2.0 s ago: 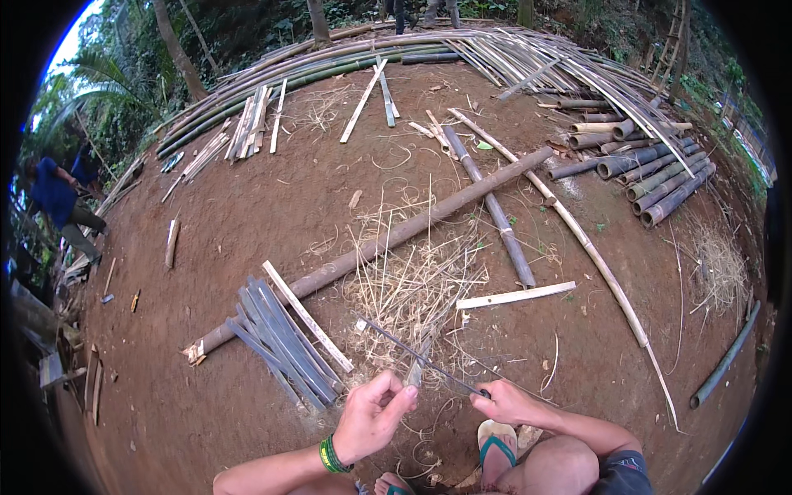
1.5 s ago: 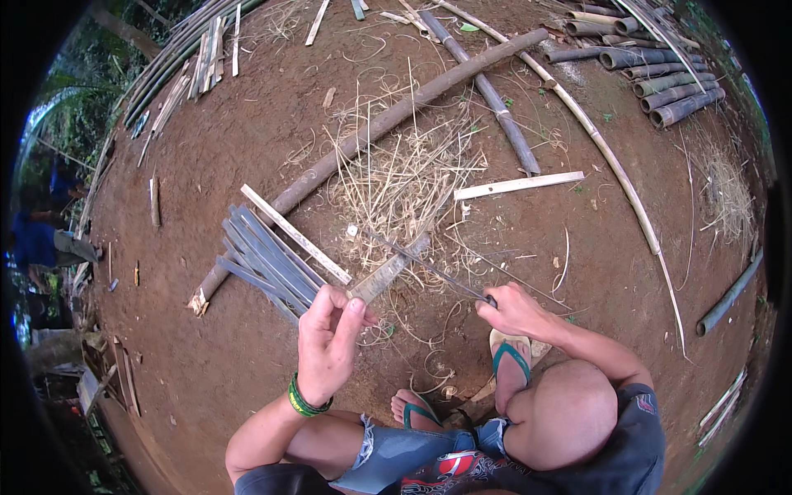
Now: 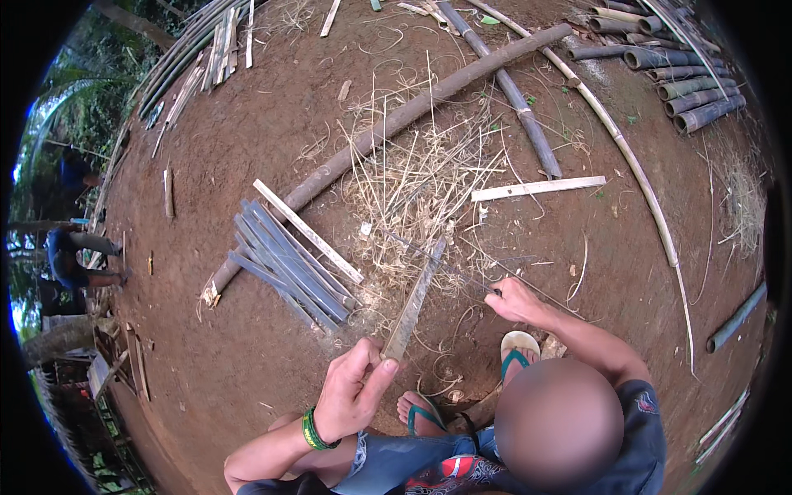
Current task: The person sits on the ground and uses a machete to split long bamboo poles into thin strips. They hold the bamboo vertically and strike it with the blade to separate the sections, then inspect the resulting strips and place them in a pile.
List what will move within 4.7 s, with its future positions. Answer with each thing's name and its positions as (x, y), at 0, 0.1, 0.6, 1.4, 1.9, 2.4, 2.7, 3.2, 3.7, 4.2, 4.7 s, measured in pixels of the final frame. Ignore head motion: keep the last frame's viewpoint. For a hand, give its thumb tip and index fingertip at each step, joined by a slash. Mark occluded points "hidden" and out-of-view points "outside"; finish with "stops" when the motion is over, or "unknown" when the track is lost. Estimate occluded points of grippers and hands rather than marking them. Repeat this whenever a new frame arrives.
machete: (445, 267) (438, 284) (474, 250) (439, 249) (388, 262) (397, 293) (394, 293) (446, 310) (404, 305) (435, 285) (415, 295)
flat bamboo strip: (415, 301) (406, 300) (414, 295) (392, 287) (430, 269) (440, 269) (440, 271) (448, 264) (440, 287) (442, 300) (436, 296)
left hand: (389, 363)/(372, 370) (389, 362)/(371, 370) (382, 348)/(369, 361) (356, 318)/(362, 297) (415, 298)/(404, 281) (432, 305)/(419, 282) (421, 308)/(397, 294) (457, 284)/(401, 167) (403, 337)/(422, 330) (410, 363)/(419, 367) (409, 371)/(421, 368)
right hand: (486, 302)/(493, 304) (483, 306)/(488, 305) (501, 285)/(508, 286) (485, 302)/(496, 311) (494, 336)/(512, 342) (508, 339)/(531, 336) (511, 339)/(529, 336) (507, 338)/(523, 337) (499, 338)/(518, 338) (490, 315)/(500, 318) (489, 331)/(495, 332)

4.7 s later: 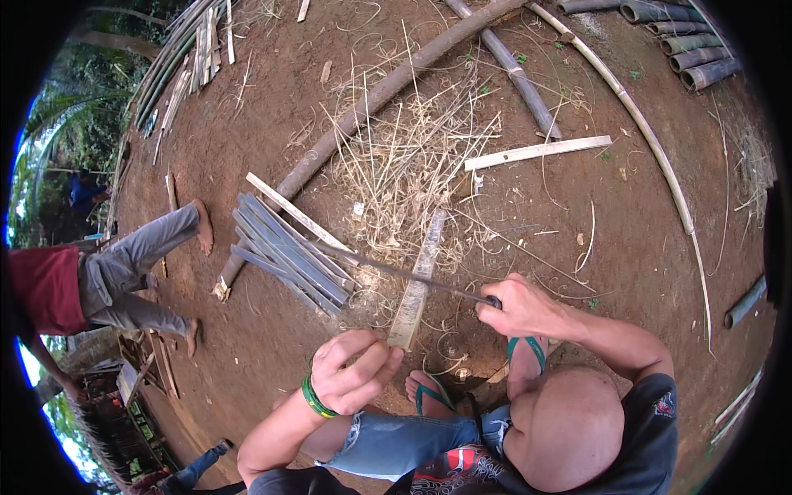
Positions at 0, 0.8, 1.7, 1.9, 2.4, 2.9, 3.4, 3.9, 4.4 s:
machete: (408, 275) (489, 229) (363, 212) (359, 235) (363, 250) (391, 285) (399, 261) (421, 248) (481, 221)
flat bamboo strip: (418, 280) (414, 273) (398, 243) (408, 244) (418, 244) (427, 266) (436, 254) (438, 253) (437, 261)
left hand: (393, 360)/(401, 358) (378, 336)/(375, 349) (382, 271)/(363, 263) (396, 272)/(378, 265) (405, 276)/(392, 271) (374, 334)/(273, 122) (360, 374)/outside (433, 304)/(406, 294) (412, 308)/(399, 315)
right hand: (487, 313)/(496, 312) (517, 267)/(525, 269) (472, 300)/(502, 306) (469, 312)/(506, 317) (474, 317)/(514, 321) (500, 335)/(532, 336) (505, 324)/(534, 327) (507, 302)/(533, 310) (504, 252)/(520, 259)

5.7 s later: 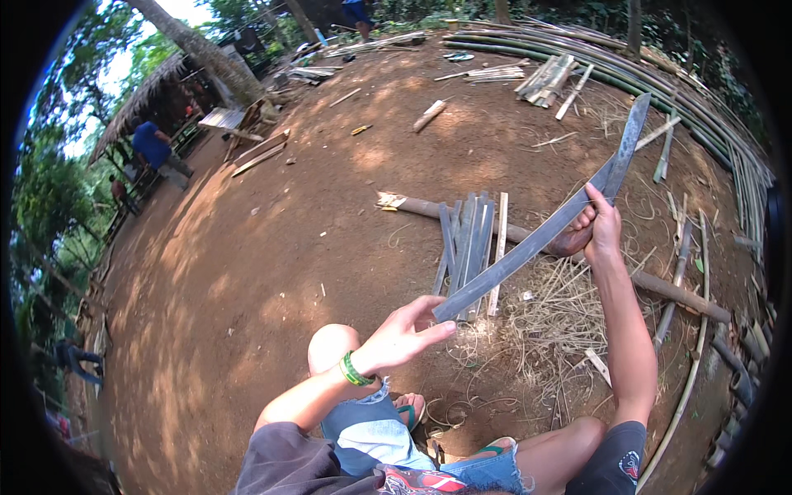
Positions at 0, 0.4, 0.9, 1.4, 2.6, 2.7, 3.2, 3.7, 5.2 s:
machete: (620, 167) (534, 142) (505, 150) (492, 151) (512, 138) (512, 136) (518, 137) (523, 136) (583, 109)
flat bamboo strip: (535, 244) (500, 265) (493, 271) (482, 274) (486, 278) (485, 277) (488, 276) (491, 273) (537, 228)
left hand: (450, 322)/(446, 300) (510, 259)/(493, 239) (498, 256)/(482, 264) (501, 281)/(468, 270) (480, 268)/(479, 277) (480, 269)/(478, 278) (485, 267)/(477, 280) (478, 269)/(468, 282) (455, 294)/(440, 301)
right hand: (589, 184)/(593, 201) (518, 204)/(523, 215) (498, 228)/(504, 236) (486, 227)/(494, 235) (492, 236)/(498, 248) (492, 237)/(498, 249) (495, 236)/(503, 248) (499, 237)/(503, 248) (552, 191)/(556, 204)

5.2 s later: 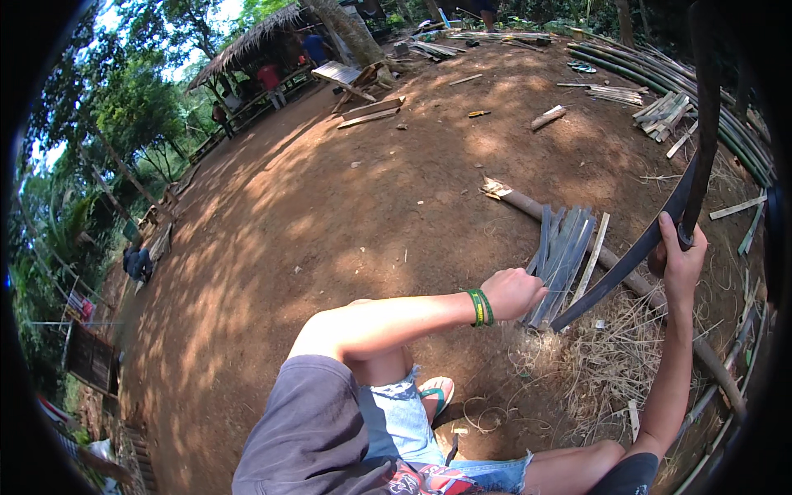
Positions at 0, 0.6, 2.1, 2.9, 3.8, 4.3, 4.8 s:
machete: (705, 142) (716, 153) (653, 161) (512, 252) (610, 275) (695, 275) (558, 283)
flat bamboo strip: (643, 247) (650, 258) (566, 260) (544, 277) (564, 317) (567, 306) (582, 295)
left hand: (546, 293)/(528, 295) (573, 284)/(565, 272) (543, 296)/(551, 304) (525, 292)/(547, 285) (528, 339)/(544, 349) (530, 323)/(552, 328) (556, 323)/(570, 315)
right hand: (665, 215)/(665, 229) (676, 221)/(675, 236) (641, 228)/(624, 247) (558, 293)/(576, 299) (632, 316)/(647, 328) (691, 319)/(685, 334) (591, 317)/(614, 325)

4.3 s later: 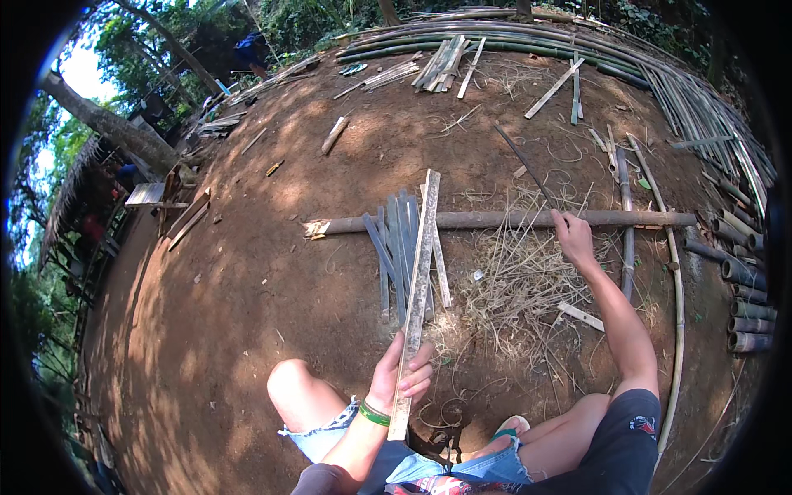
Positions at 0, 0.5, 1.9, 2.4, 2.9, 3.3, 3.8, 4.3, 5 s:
machete: (532, 176) (397, 284) (432, 190) (388, 220) (389, 229) (388, 237) (386, 238) (384, 243) (384, 248)
flat bamboo strip: (417, 297) (422, 280) (333, 303) (328, 327) stops
left hand: (396, 334)/(418, 324) (414, 321)/(427, 302) (328, 331)/(338, 310) (329, 343)/(337, 327) stops
right hand: (554, 212)/(560, 225) (447, 290)/(478, 276) (464, 219)/(476, 244) (427, 246)/(443, 266) (426, 254)/(442, 270) (424, 258)/(441, 274) (424, 260)/(440, 275) (424, 263)/(440, 276) (422, 267)/(438, 278)

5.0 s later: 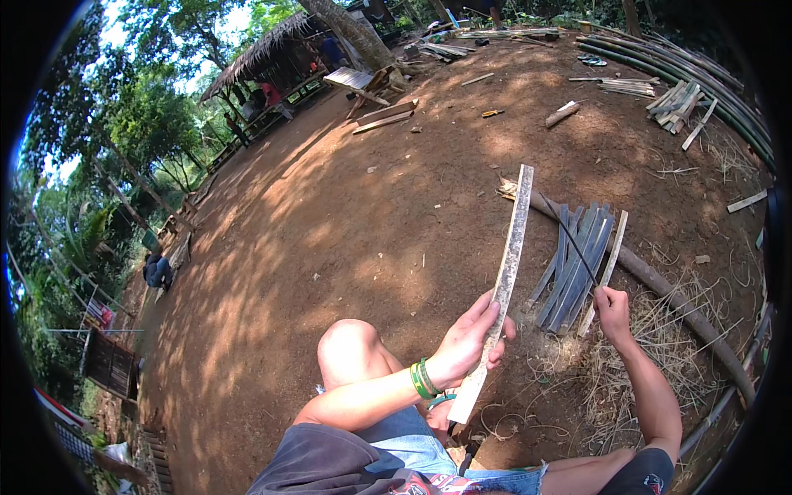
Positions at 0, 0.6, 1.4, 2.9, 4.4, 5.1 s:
machete: (577, 247) (575, 248) (573, 253) (567, 253) stops

